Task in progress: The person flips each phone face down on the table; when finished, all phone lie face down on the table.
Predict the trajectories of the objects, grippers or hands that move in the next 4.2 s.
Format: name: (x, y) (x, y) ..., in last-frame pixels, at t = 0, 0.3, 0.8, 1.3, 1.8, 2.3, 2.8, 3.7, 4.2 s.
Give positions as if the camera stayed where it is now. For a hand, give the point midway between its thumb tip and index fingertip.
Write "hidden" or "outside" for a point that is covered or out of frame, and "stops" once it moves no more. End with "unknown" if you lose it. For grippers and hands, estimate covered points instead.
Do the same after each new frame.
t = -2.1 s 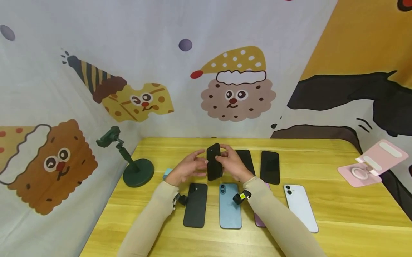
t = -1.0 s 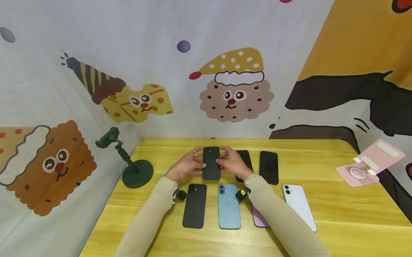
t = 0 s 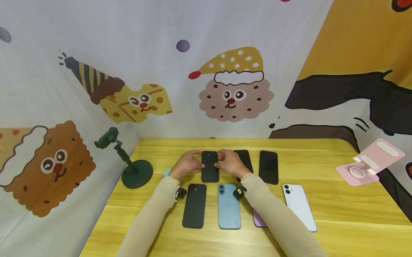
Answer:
left hand: (204, 160) (205, 160) (210, 158) (221, 155) (235, 158) (239, 158) (234, 154) (238, 154) (244, 156)
right hand: (217, 159) (217, 160) (219, 158) (230, 153) (246, 151) (249, 154) (244, 156) (240, 149) (243, 149)

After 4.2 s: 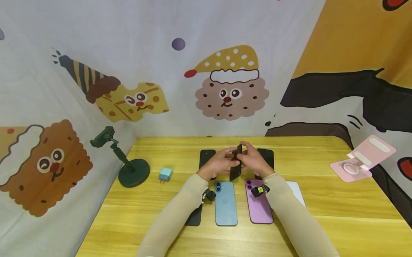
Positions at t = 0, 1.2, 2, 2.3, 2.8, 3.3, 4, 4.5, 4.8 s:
left hand: (240, 154) (230, 151) (229, 155) (230, 156) (227, 158) (232, 156) (251, 156) (261, 160) (259, 157)
right hand: (240, 148) (242, 147) (242, 152) (242, 154) (243, 156) (244, 155) (267, 151) (272, 156) (271, 155)

